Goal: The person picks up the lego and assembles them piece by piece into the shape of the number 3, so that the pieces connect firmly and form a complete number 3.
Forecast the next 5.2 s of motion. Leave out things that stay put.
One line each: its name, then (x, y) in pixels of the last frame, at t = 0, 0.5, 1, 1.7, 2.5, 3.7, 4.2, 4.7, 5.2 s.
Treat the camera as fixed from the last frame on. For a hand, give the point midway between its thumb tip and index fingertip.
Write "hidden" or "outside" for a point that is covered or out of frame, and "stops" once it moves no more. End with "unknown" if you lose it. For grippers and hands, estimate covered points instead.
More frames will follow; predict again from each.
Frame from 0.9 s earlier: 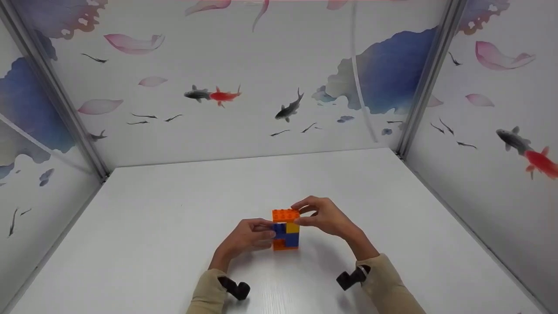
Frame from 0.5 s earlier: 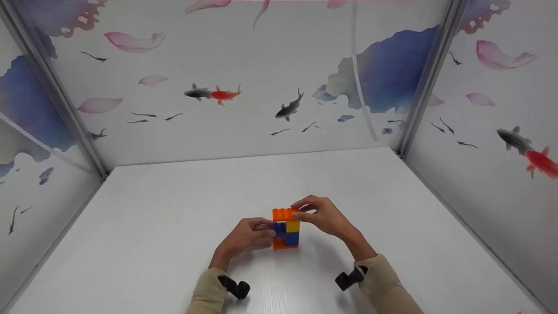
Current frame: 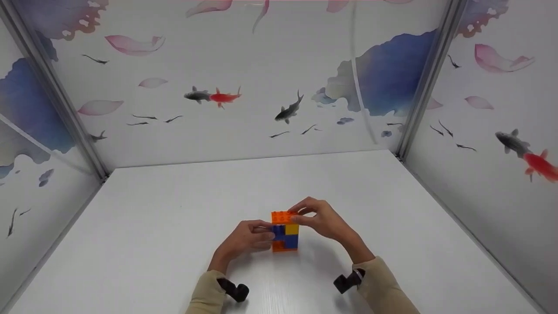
orange, blue and yellow lego number 3: (285, 233) (285, 233) (285, 232) (283, 218) (283, 204) (280, 211) (281, 215) stops
left hand: (279, 232) (279, 232) (279, 231) (276, 216) (279, 212) (278, 218) stops

